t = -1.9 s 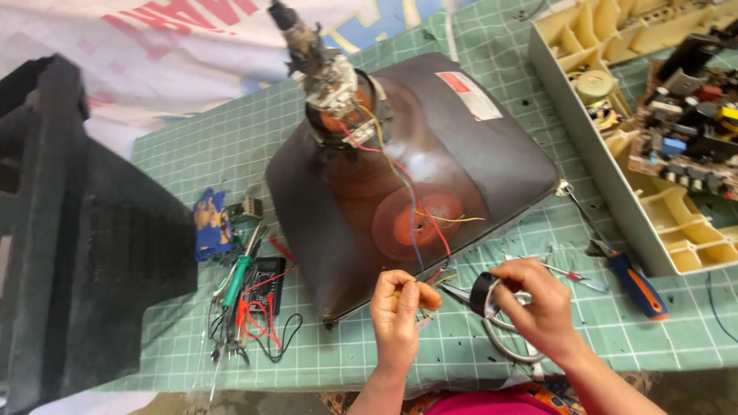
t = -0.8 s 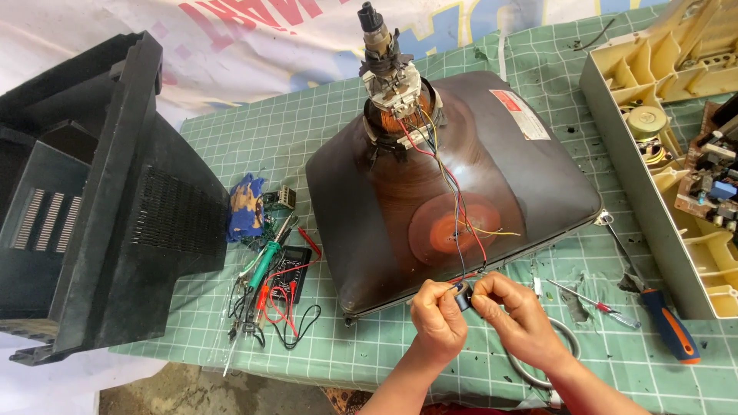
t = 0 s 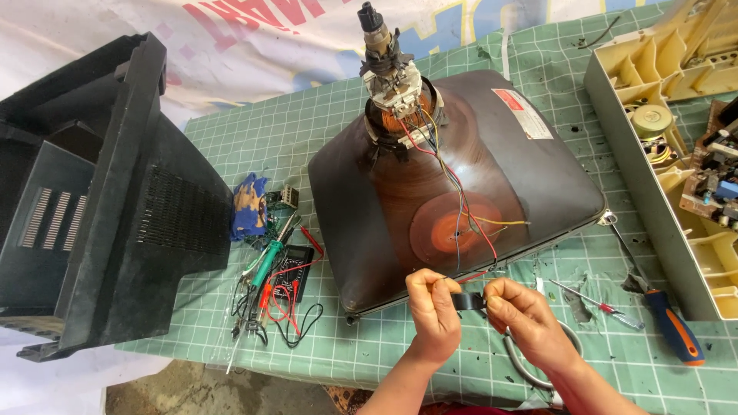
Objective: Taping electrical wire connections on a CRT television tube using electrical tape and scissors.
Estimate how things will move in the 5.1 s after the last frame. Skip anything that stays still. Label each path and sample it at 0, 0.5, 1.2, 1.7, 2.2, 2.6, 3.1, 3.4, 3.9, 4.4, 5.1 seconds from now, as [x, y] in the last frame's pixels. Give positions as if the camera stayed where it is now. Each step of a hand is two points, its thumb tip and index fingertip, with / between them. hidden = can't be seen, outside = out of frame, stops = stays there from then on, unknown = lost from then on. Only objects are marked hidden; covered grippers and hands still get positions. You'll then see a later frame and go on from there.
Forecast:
black electrical tape roll: [475, 302] [462, 314] [460, 281] [453, 273] [452, 276] [456, 274] [452, 278] [457, 283] stops
left hand: [439, 285]/[441, 282] [443, 275]/[446, 278] [446, 282]/[449, 288] [441, 287]/[451, 284] [448, 294]/[451, 285] [454, 300]/[453, 286] [446, 293]/[450, 287] [447, 292]/[453, 288] [448, 294]/[454, 289] [449, 290]/[454, 287] [459, 296]/[446, 282]
right hand: [490, 298]/[496, 315] [481, 312]/[470, 296] [470, 294]/[467, 288] [459, 289]/[456, 282] [459, 292]/[455, 285] [460, 294]/[455, 283] [460, 297]/[451, 283] [460, 294]/[460, 271] [458, 292]/[458, 278] [463, 290]/[453, 281] [468, 288]/[468, 271]

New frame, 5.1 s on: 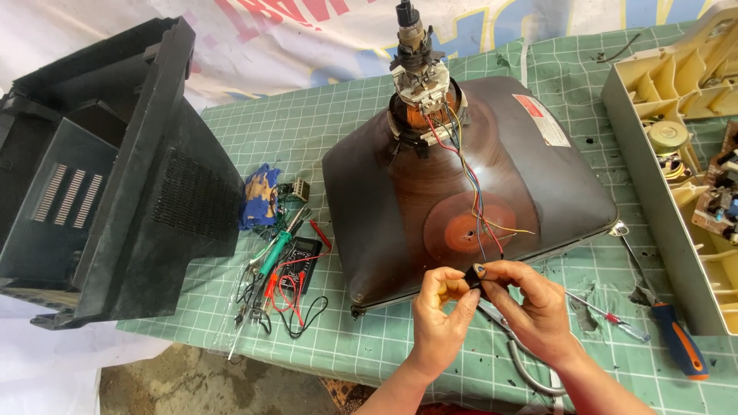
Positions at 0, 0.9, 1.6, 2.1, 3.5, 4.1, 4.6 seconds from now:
black electrical tape roll: [475, 276] [482, 278] [490, 290] [490, 298] [476, 295] [473, 295] [469, 298]
left hand: [476, 292]/[463, 278] [473, 288]/[473, 286] [470, 286]/[472, 292] [467, 284]/[469, 292] [469, 288]/[467, 283] [465, 286]/[463, 282] [462, 288]/[461, 285]
right hand: [484, 285]/[486, 269] [484, 294]/[489, 277] [479, 310]/[481, 276] [471, 318]/[475, 274] [482, 288]/[481, 285] [485, 290]/[488, 277] [487, 279]/[475, 277]

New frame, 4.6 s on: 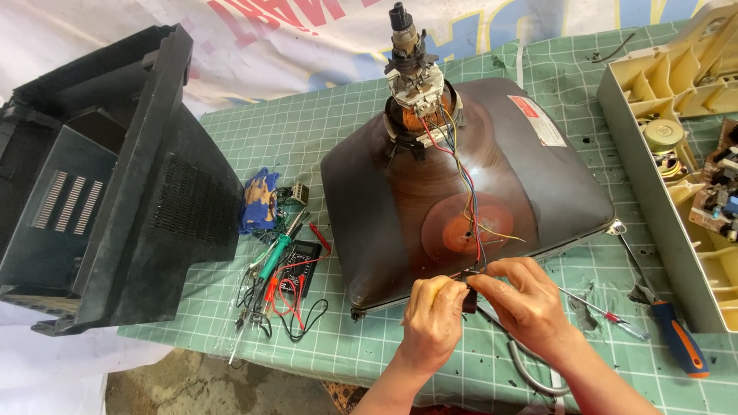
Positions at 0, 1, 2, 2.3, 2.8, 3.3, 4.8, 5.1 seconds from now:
black electrical tape roll: [469, 299] [473, 297] [495, 292] stops
gray-handled metal scissors: [514, 345] [514, 345] [514, 345] [514, 345] [514, 345] [514, 345] [521, 335] [524, 333]
left hand: [461, 289]/[461, 285] [454, 283]/[457, 290] [482, 290]/[471, 290] [478, 287]/[473, 289] [475, 284]/[475, 287] [472, 289]/[473, 293] [485, 283]/[481, 285] [478, 280]/[475, 283]
right hand: [486, 280]/[475, 278] [470, 324]/[481, 292] [494, 305]/[492, 281] [494, 304]/[494, 285] [485, 306]/[493, 280] [484, 302]/[491, 273] [528, 353]/[534, 320] [534, 353]/[540, 321]

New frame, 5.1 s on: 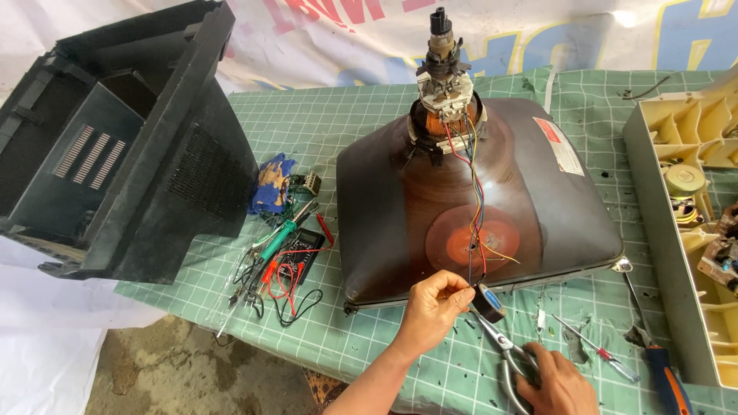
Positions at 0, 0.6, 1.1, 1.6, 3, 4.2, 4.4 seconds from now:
black electrical tape roll: [488, 303] [489, 302] [489, 304] [492, 302] [500, 304] [502, 298] [516, 303]
gray-handled metal scissors: [511, 355] [520, 375] [518, 382] [514, 381] [494, 362] [516, 356] [532, 360]
right hand: [518, 377]/[529, 346] outside/[510, 364] [524, 403]/[508, 377] [520, 372]/[493, 364] [495, 377]/[474, 336] [521, 383]/[496, 341] [555, 390]/[507, 345]

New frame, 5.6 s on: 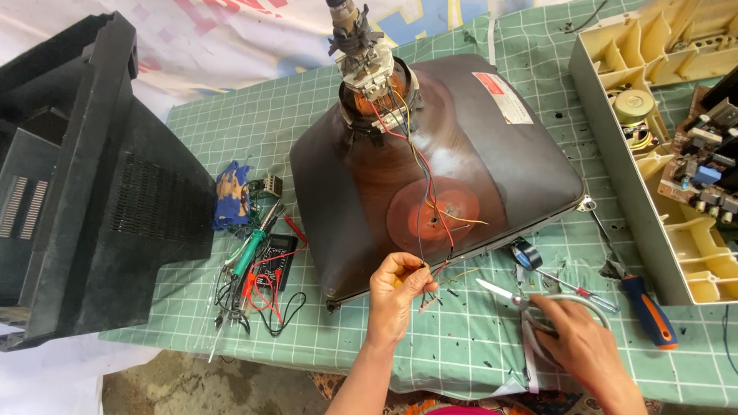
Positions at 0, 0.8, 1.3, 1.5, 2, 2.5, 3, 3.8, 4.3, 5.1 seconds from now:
blue wire lead: [422, 257] [438, 260] [440, 261] [440, 262] [439, 262] [434, 263] [438, 259] [449, 248] stops
left hand: [428, 272]/[420, 265] [442, 277]/[435, 273] [439, 276]/[444, 272] [441, 278]/[441, 281] [445, 284]/[446, 277] [442, 277]/[440, 279] [438, 279]/[443, 273] [445, 316]/[452, 310] [451, 328]/[456, 323] [447, 330]/[453, 325]
right hand: [540, 335]/[533, 298] [447, 288]/[448, 271] [453, 283]/[452, 276] [453, 281]/[451, 278] [452, 283]/[451, 281] [445, 289]/[446, 278] [447, 291]/[446, 283] [479, 335]/[476, 325] [468, 370]/[465, 361] [498, 324]/[493, 315]

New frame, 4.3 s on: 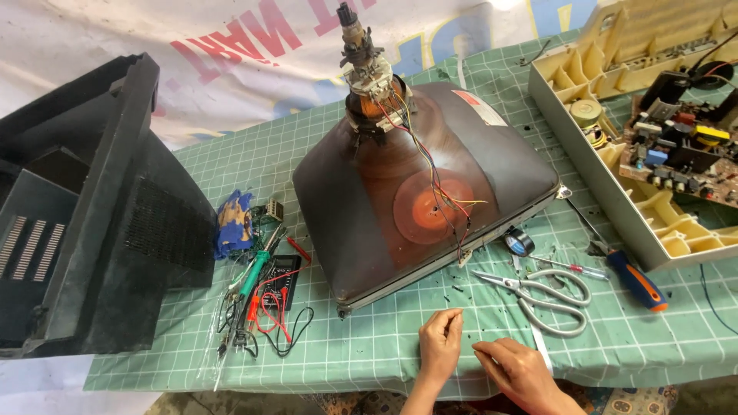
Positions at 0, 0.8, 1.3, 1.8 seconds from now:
right hand: [480, 355]/[476, 347] [502, 298]/[497, 290] [477, 208]/[475, 194] [469, 218]/[471, 218]

